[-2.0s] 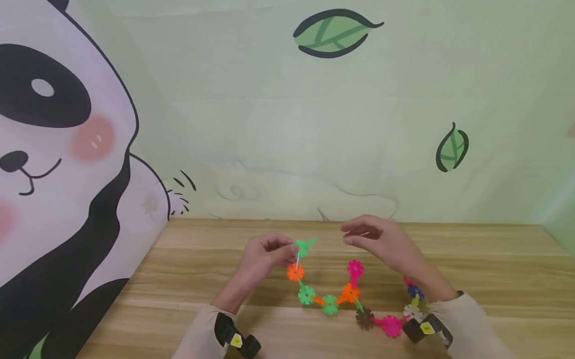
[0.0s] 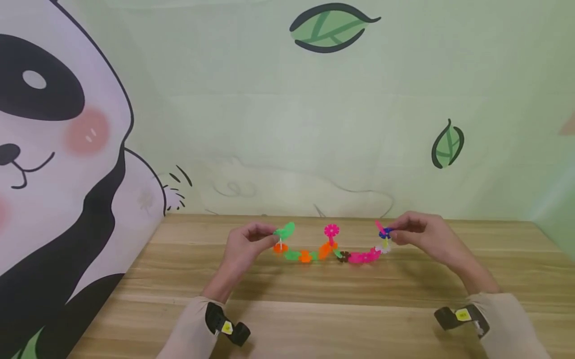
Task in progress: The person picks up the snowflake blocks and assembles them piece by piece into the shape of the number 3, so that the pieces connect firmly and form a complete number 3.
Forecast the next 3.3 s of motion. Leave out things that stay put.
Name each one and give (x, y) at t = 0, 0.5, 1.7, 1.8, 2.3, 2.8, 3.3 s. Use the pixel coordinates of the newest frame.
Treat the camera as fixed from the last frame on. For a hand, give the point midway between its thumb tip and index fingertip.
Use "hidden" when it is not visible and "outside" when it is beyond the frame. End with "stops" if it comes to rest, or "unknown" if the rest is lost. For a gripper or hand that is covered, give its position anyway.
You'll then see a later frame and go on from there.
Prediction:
left hand: (275, 231) (276, 236) (278, 252) (279, 253) (283, 255) (283, 255) (286, 246)
right hand: (379, 228) (381, 239) (379, 270) (379, 270) (371, 239) (361, 247) (362, 266)

